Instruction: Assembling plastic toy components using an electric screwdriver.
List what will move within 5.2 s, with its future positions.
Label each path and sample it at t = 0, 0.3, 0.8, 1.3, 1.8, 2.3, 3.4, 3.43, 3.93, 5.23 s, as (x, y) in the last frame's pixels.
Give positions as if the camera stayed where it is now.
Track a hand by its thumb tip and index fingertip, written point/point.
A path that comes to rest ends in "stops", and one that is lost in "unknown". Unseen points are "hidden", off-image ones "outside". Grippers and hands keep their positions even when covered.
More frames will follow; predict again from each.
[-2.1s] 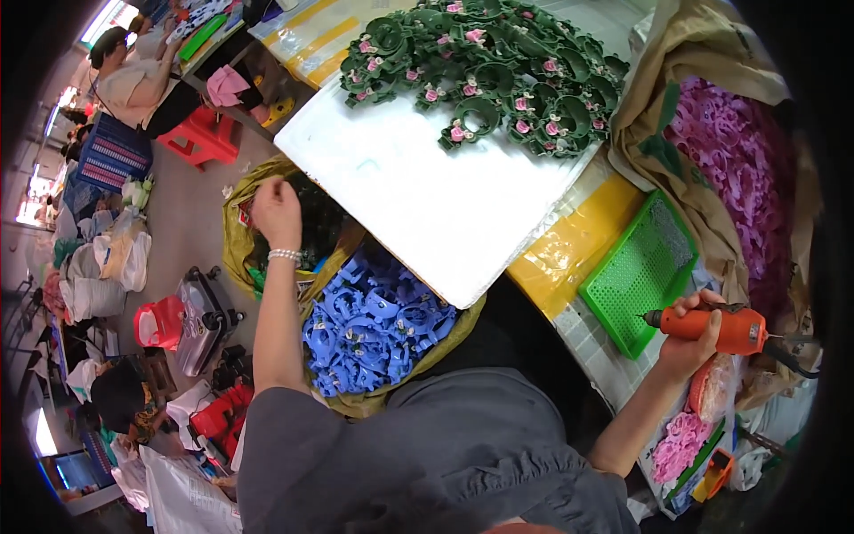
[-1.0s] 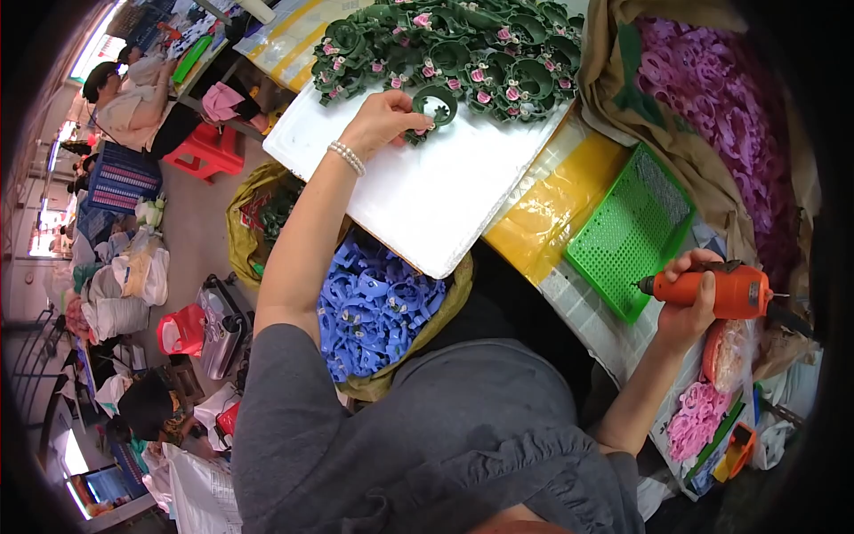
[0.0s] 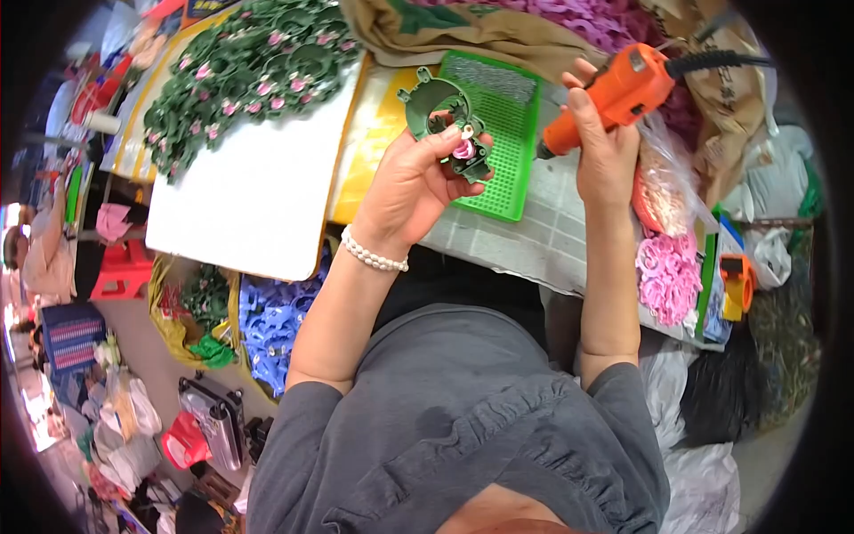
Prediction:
orange electric screwdriver: (611, 99) (559, 129) (559, 129) (559, 129) (559, 129) (559, 129) (559, 129) (559, 129) (559, 129) (591, 80)
green plastic toy shell: (447, 123) (490, 137) (500, 157) (504, 178) (495, 190) (500, 211) (498, 216) (497, 215) (484, 217) (409, 220)
left hand: (451, 131)/(461, 120) (497, 146)/(495, 119) (510, 174)/(490, 125) (502, 195)/(491, 141) (507, 219)/(483, 151) (505, 240)/(491, 168) (500, 242)/(497, 209) (499, 242)/(497, 210) (489, 238)/(485, 207) (434, 234)/(428, 211)
right hand: (573, 90)/(590, 63) (614, 177)/(664, 148) (532, 191)/(522, 184) (522, 204)/(512, 214) (520, 228)/(512, 219) (511, 233)/(509, 217) (513, 243)/(514, 219) (512, 244)/(513, 219) (499, 248)/(501, 220) (545, 61)/(570, 48)

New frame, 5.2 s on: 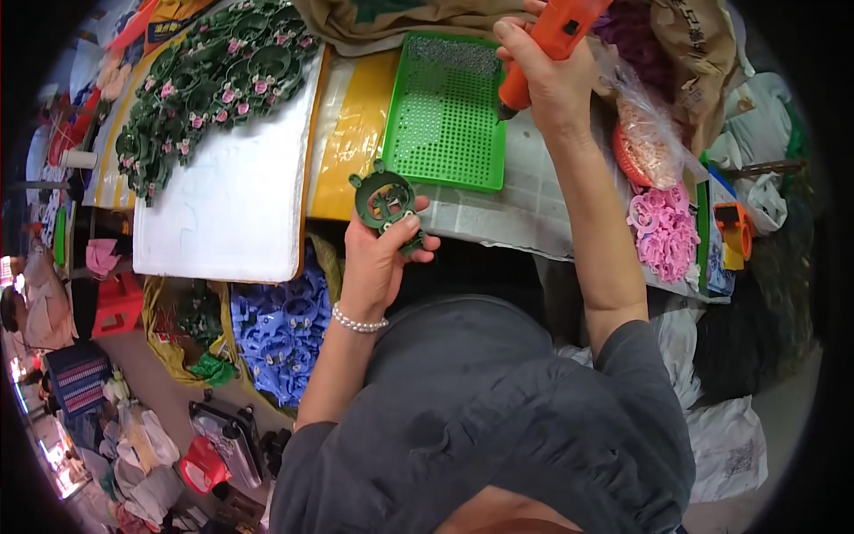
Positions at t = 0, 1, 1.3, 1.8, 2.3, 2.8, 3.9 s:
orange electric screwdriver: (554, 37) (470, 65) (468, 66) (506, 62) (504, 166) (505, 176) (497, 64)
green plastic toy shell: (388, 207) (380, 200) (378, 201) (381, 198) (384, 196) (389, 193) (378, 187)
left hand: (414, 216)/(406, 194) (403, 209)/(400, 193) (402, 210)/(400, 195) (412, 217)/(397, 192) (416, 212)/(400, 192) (422, 211)/(405, 191) (411, 207)/(392, 175)
right hand: (502, 23)/(527, 8) (421, 63)/(431, 58) (420, 64)/(428, 58) (450, 42)/(447, 44) (530, 163)/(426, 133) (517, 175)/(429, 138) (452, 63)/(456, 55)

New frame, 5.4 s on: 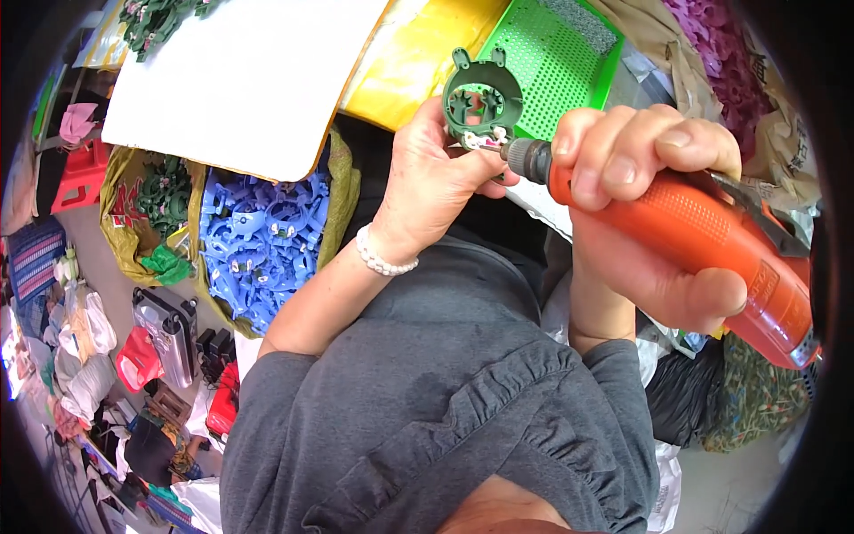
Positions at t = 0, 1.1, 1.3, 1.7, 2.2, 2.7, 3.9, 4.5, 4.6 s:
orange electric screwdriver: (687, 234) (696, 160) (691, 131) (676, 128) (675, 135) (677, 150) (660, 143) (669, 138) (670, 135)
green plastic toy shell: (482, 104) (315, 84) (124, 158) hidden hidden hidden hidden hidden hidden
left hand: (505, 147)/(490, 114) (366, 117)/(328, 85) (165, 147)/(144, 144) (138, 177)/(102, 204) outside outside outside outside (269, 9)/outside
right hand: (724, 349)/(691, 158) (741, 184)/(663, 77) (710, 130)/(648, 53) (670, 117)/(632, 57) (645, 127)/(634, 84) (641, 140)/(641, 105) (620, 133)/(623, 102) (629, 124)/(629, 92) (632, 121)/(632, 90)

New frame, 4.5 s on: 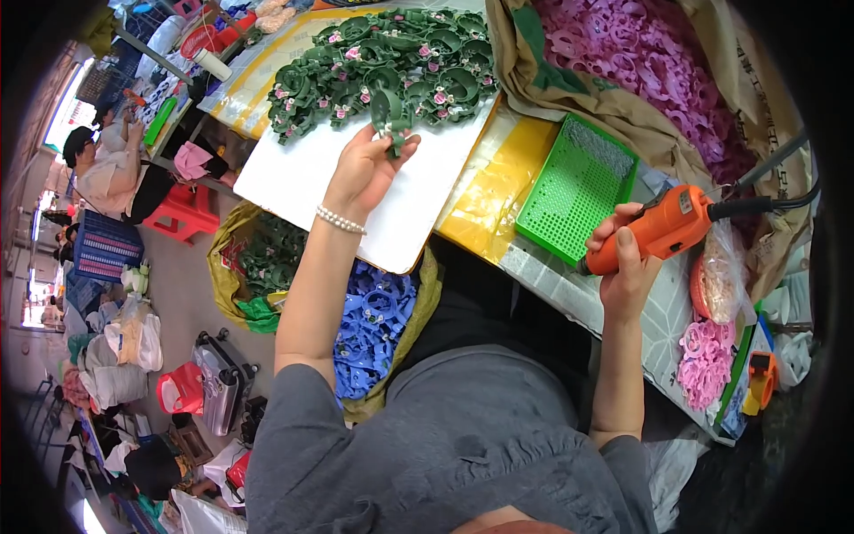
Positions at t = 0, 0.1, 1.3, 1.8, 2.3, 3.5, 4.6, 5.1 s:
orange electric screwdriver: (654, 231) (654, 229) (641, 175) (638, 175) (636, 172) (663, 183) (652, 239) (653, 257)
green plastic toy shell: (390, 119) (400, 129) (508, 234) (504, 237) (506, 241) (513, 235) (524, 237) (528, 237)
left hand: (389, 134)/(397, 118) (393, 144)/(402, 126) (520, 262)/(522, 228) (518, 262)/(518, 233) (519, 265)/(521, 236) (528, 261)/(521, 232) (536, 264)/(523, 236) (542, 265)/(528, 237)
right hand: (622, 229)/(625, 206) (623, 226)/(626, 203) (624, 168)/(604, 158) (622, 168)/(604, 160) (617, 161)/(603, 160) (652, 172)/(634, 156) (659, 257)/(597, 192) (653, 280)/(596, 208)

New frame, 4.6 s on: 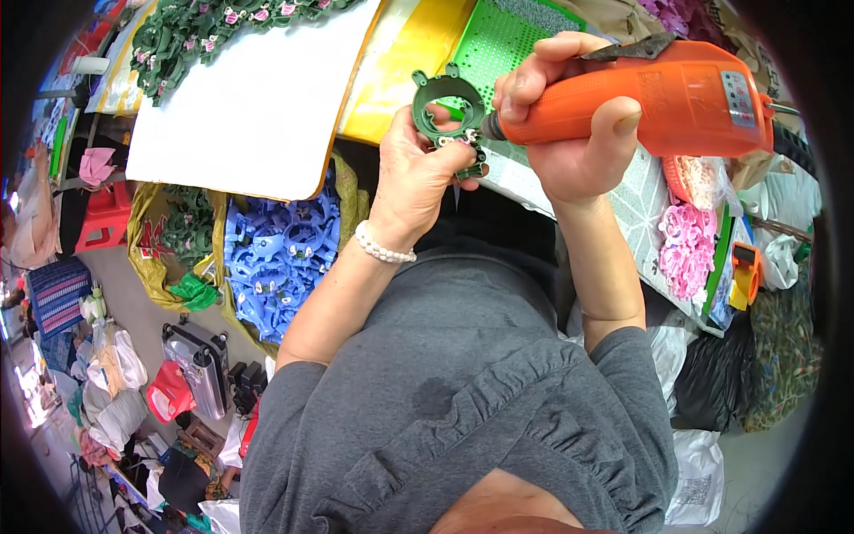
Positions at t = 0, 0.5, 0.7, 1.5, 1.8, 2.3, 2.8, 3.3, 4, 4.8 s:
orange electric screwdriver: (640, 104) (647, 129) (666, 98) (590, 27) (591, 29) (602, 33) (660, 132) (633, 135) (613, 150) (643, 40)
green plastic toy shell: (450, 117) (455, 117) (449, 114) (445, 123) (455, 126) (461, 130) (469, 119) (469, 117) (463, 124) (141, 198)
left hand: (472, 149)/(449, 117) (480, 149)/(456, 117) (475, 144)/(450, 106) (476, 154)/(456, 111) (482, 158)/(467, 118) (485, 159)/(468, 127) (492, 150)/(474, 121) (497, 148)/(472, 118) (497, 150)/(466, 122) (170, 188)/(152, 190)
right hand: (658, 129)/(544, 43) (654, 163)/(547, 63) (690, 119)/(587, 28) (560, 11)/(550, 9) (559, 10)/(551, 10) (573, 16)/(551, 14) (721, 196)/(607, 44) (687, 191)/(566, 61) (621, 174)/(512, 73) (618, 19)/(598, 2)

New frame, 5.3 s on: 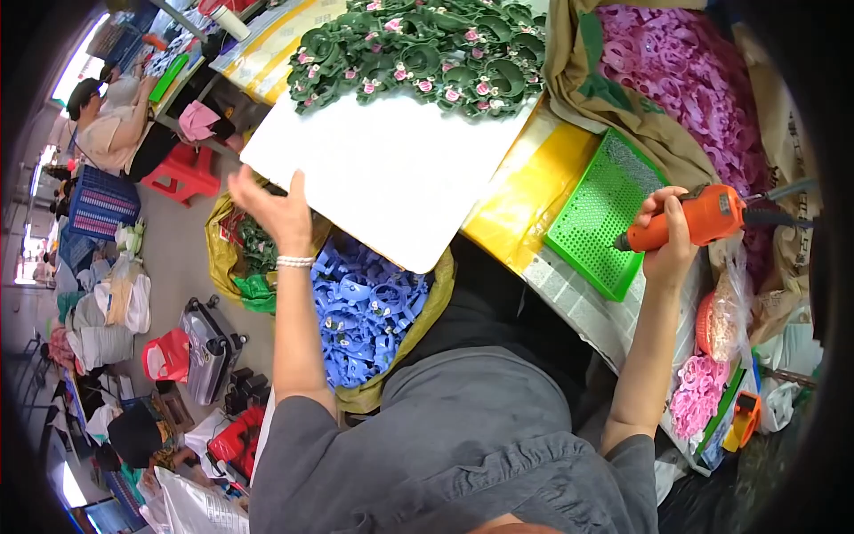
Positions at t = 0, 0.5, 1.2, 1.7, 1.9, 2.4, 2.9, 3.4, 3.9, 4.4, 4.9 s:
orange electric screwdriver: (690, 220) (681, 220) (676, 222) (674, 204) (675, 206) (671, 203) (665, 201) (697, 245) (675, 311) (668, 307) (698, 264)
green plastic toy shell: hidden hidden (467, 83) (516, 227) (529, 272) (525, 275) (532, 273) (537, 258) (549, 252) (550, 252) (538, 242)
left hand: (302, 170)/(250, 166) (492, 79)/(467, 76) (487, 72)/(482, 72) (510, 223)/(527, 221) (527, 270)/(542, 274) (520, 272)/(538, 269) (532, 292)/(540, 272) (540, 287)/(538, 257) (553, 280)/(546, 252) (557, 282)/(550, 254) (549, 275)/(541, 244)
right hand: (670, 198)/(665, 191) (659, 202)/(658, 196) (652, 202)/(650, 198) (653, 184)/(641, 176) (652, 183)/(638, 177) (653, 181)/(645, 177) (649, 176)/(646, 175) (706, 227)/(674, 197) (701, 332)/(652, 255) (671, 308)/(629, 251) (706, 259)/(664, 213)

